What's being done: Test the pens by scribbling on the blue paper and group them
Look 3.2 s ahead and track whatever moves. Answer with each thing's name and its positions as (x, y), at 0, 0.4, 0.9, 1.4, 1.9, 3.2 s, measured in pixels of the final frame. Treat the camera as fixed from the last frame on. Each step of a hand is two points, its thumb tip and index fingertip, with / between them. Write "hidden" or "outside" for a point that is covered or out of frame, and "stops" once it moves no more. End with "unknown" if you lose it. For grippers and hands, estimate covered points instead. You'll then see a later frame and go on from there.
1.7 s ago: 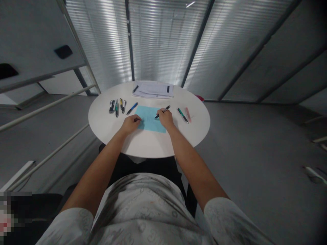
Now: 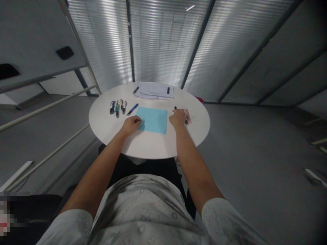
black pen: (177, 110) (176, 111) (180, 117) stops
green pen with black grip: (118, 109) (118, 109) (118, 109) (118, 109) (120, 108) (145, 114)
left hand: (139, 123)/(142, 123) (139, 122)/(142, 123) (140, 122)/(142, 122) (124, 117)/(119, 109) (120, 117)/(119, 114) (131, 112)/(133, 113)
right hand: (174, 117)/(172, 112) (177, 116)/(174, 115) (169, 114)/(164, 114) (159, 119)/(154, 120) (158, 119)/(154, 120) (154, 114)/(154, 115)

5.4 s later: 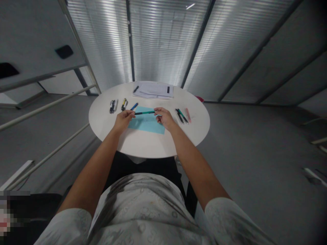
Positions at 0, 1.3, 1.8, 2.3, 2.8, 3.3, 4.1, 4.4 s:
green pen with black grip: (146, 113) (147, 113) (147, 113) (147, 115) (146, 111) (148, 117) (155, 115) (153, 116)
right hand: (154, 111)/(155, 110) (152, 109)/(154, 111) (151, 111)/(153, 110) (151, 111)/(152, 112) (150, 111)/(151, 113) (153, 116)/(150, 113) (152, 117)/(151, 116) (152, 118)/(151, 117)

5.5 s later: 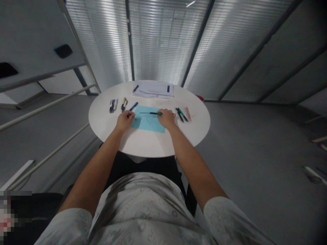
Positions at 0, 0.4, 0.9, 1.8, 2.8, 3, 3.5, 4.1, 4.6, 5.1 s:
green pen with black grip: (158, 114) (157, 115) (157, 116) (162, 112) (161, 110) (161, 107) (164, 105) (166, 107) (163, 112) (163, 116)
right hand: (160, 115)/(157, 113) (159, 116)/(156, 115) (158, 117)/(156, 115) (165, 115)/(161, 113) (161, 108)/(156, 108) (158, 110)/(157, 109) (161, 102)/(162, 106) (164, 105)/(165, 110) (161, 113)/(163, 112) (166, 111)/(163, 112)

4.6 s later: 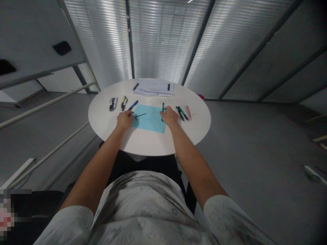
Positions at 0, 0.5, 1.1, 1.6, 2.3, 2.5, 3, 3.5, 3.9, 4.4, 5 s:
green pen with black grip: (163, 111) (163, 114) (162, 114) (162, 111) (164, 107) (165, 106) (166, 104) (156, 113) (156, 112) (155, 113) (148, 116)
left hand: (131, 116)/(133, 114) (129, 115)/(132, 114) (129, 115)/(131, 114) (130, 116)/(132, 115) (129, 115)/(132, 115) (129, 116)/(132, 115) (130, 116)/(132, 115) (130, 116)/(132, 115) (130, 116)/(133, 115) (130, 116)/(132, 115) (138, 118)/(141, 114)

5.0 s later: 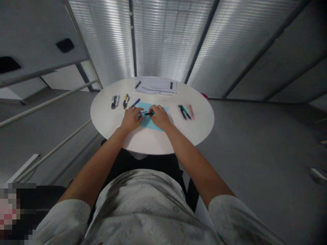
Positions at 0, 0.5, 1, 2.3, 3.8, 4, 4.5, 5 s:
right hand: (152, 114)/(149, 112) (149, 116)/(146, 113) (147, 114)/(142, 108) (145, 115)/(142, 113) (146, 117)/(143, 114) (146, 116)/(143, 111) (150, 111)/(146, 108) (155, 112)/(152, 107)

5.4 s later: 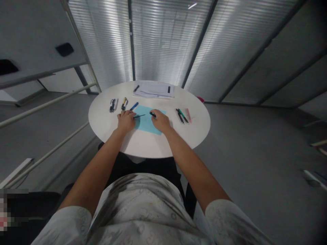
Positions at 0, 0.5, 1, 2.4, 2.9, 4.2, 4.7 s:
green pen with black grip: (153, 114) (154, 115) (153, 117) (148, 113) (145, 115) (158, 110) (155, 113)
left hand: (133, 119)/(137, 115) (135, 118)/(137, 118) (134, 119)/(135, 119) (133, 112)/(134, 115) (134, 109)/(135, 113) (135, 119)/(136, 115) (136, 119)/(137, 119)
right hand: (154, 117)/(149, 113) (154, 118)/(150, 114) (153, 119)/(150, 116) (147, 114)/(147, 113) (143, 116)/(141, 114) (156, 107)/(153, 108) (150, 111)/(149, 113)

